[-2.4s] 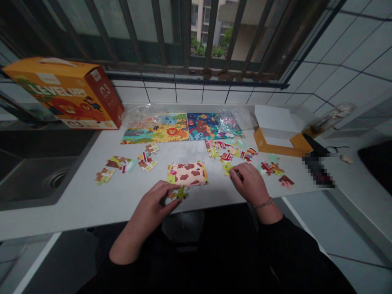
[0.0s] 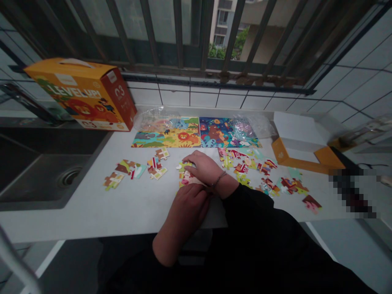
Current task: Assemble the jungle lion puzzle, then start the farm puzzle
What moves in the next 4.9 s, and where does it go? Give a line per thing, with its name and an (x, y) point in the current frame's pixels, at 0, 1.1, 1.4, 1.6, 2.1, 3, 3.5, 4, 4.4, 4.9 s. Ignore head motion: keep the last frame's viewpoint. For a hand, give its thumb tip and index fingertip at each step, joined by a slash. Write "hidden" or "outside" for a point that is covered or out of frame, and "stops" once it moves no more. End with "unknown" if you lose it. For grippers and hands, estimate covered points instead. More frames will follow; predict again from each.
green and white puzzle piece: (184, 167) (185, 165) (184, 166) (185, 165) (188, 164) (214, 166) (213, 166) (210, 171) stops
joined cow puzzle section: (192, 178) (202, 186) stops
left hand: (207, 198)/(211, 197) (207, 199)/(210, 199) (208, 198)/(206, 190) (209, 198)/(209, 187) (209, 197)/(212, 186) (208, 196)/(211, 186) (208, 196)/(211, 185) (210, 203)/(218, 193) (209, 200)/(213, 196) (208, 201)/(210, 200)
right hand: (185, 167)/(182, 163) (188, 161)/(187, 159) (188, 164)/(186, 162) (188, 164)/(185, 161) (191, 160)/(188, 157) (214, 165)/(213, 163) (215, 169)/(211, 162) (242, 141)/(239, 140) (285, 168)/(280, 168) (298, 196)/(295, 193)

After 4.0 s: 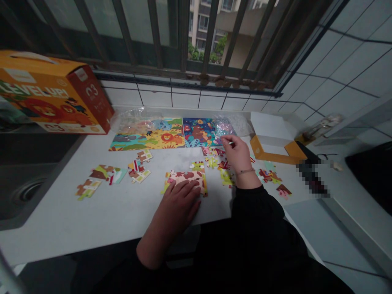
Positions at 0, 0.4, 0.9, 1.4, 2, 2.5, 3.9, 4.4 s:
left hand: (196, 201)/(202, 191) (194, 199)/(198, 195) (193, 200)/(196, 198) (193, 201)/(194, 200) (195, 203)/(194, 205) (193, 202)/(195, 203) (140, 187)/(131, 184) (181, 196)/(180, 186)
right hand: (222, 140)/(220, 139) (260, 163)/(257, 163) (273, 187)/(270, 184) (269, 176)/(267, 174) (250, 163)/(247, 162) (257, 181)/(253, 179) (221, 201)/(224, 211) (219, 199)/(218, 188)

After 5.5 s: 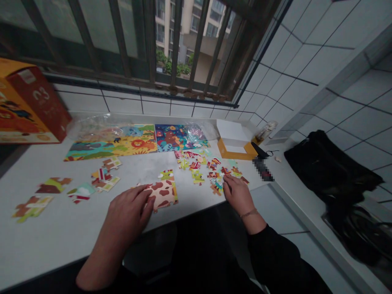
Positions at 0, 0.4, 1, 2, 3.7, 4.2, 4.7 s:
pale mint puzzle piece: (233, 164) (233, 164) (235, 166) (219, 162) (163, 169) stops
left hand: (152, 199)/(151, 194) (151, 199)/(152, 194) (152, 200)/(152, 193) (151, 200)/(153, 195) (147, 217)/(157, 212) unknown
right hand: (225, 184)/(222, 179) (228, 178)/(229, 174) (238, 170)/(241, 166) (218, 166)/(218, 166) (186, 258)/(187, 256) (188, 259)/(192, 258) (189, 255)/(193, 255)

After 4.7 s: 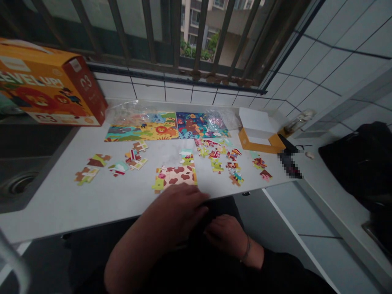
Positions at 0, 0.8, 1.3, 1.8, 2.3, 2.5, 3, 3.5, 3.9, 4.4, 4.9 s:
lime green puzzle piece: (217, 166) (217, 166) (217, 167) (210, 176) (199, 188) (197, 191) (195, 191) (184, 195) (181, 192) (196, 171) (177, 156)
left hand: (200, 209)/(207, 204) (165, 185)/(164, 178) (169, 185)/(166, 176) (170, 185)/(167, 176) (170, 185)/(167, 176) (169, 185)/(166, 177) (170, 185)/(167, 176) (165, 179)/(166, 178) stops
right hand: (205, 233)/(209, 234) (235, 181)/(233, 179) (221, 173)/(218, 162) (214, 178)/(211, 175) (202, 186)/(207, 189) (201, 189)/(205, 190) (199, 189)/(201, 190) (188, 194)/(189, 190) (185, 199)/(188, 186) (198, 169)/(199, 171) (182, 157)/(172, 154)

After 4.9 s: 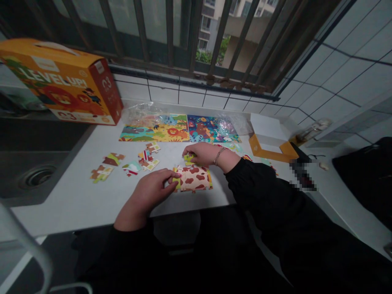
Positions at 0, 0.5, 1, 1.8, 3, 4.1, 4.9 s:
brown and cream puzzle piece: (153, 148) (153, 148) (153, 148) (153, 148) (153, 148) (164, 154) (181, 170)
left hand: (177, 181)/(178, 179) (176, 183)/(176, 182) (176, 183)/(177, 181) (177, 183)/(177, 181) (149, 170)/(144, 161) (160, 156)/(160, 153) (174, 173)/(173, 174)
right hand: (193, 160)/(183, 156) (194, 164)/(185, 161) (192, 170)/(189, 157) (194, 171)/(191, 167) (206, 179)/(200, 175) (226, 180)/(222, 181) (225, 180)/(222, 181)

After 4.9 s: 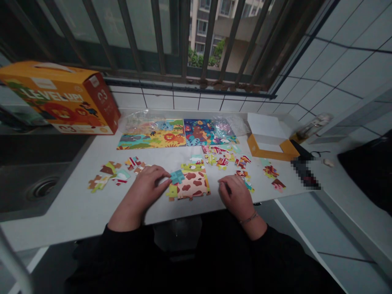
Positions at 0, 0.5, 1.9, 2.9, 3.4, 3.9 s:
brown and cream puzzle piece: (176, 176) (174, 172) (203, 200) stops
left hand: (170, 179)/(169, 180) (173, 176)/(172, 179) (182, 191)/(190, 193) stops
right hand: (222, 184)/(219, 185) (222, 184)/(219, 185) (205, 207)/(203, 197) stops

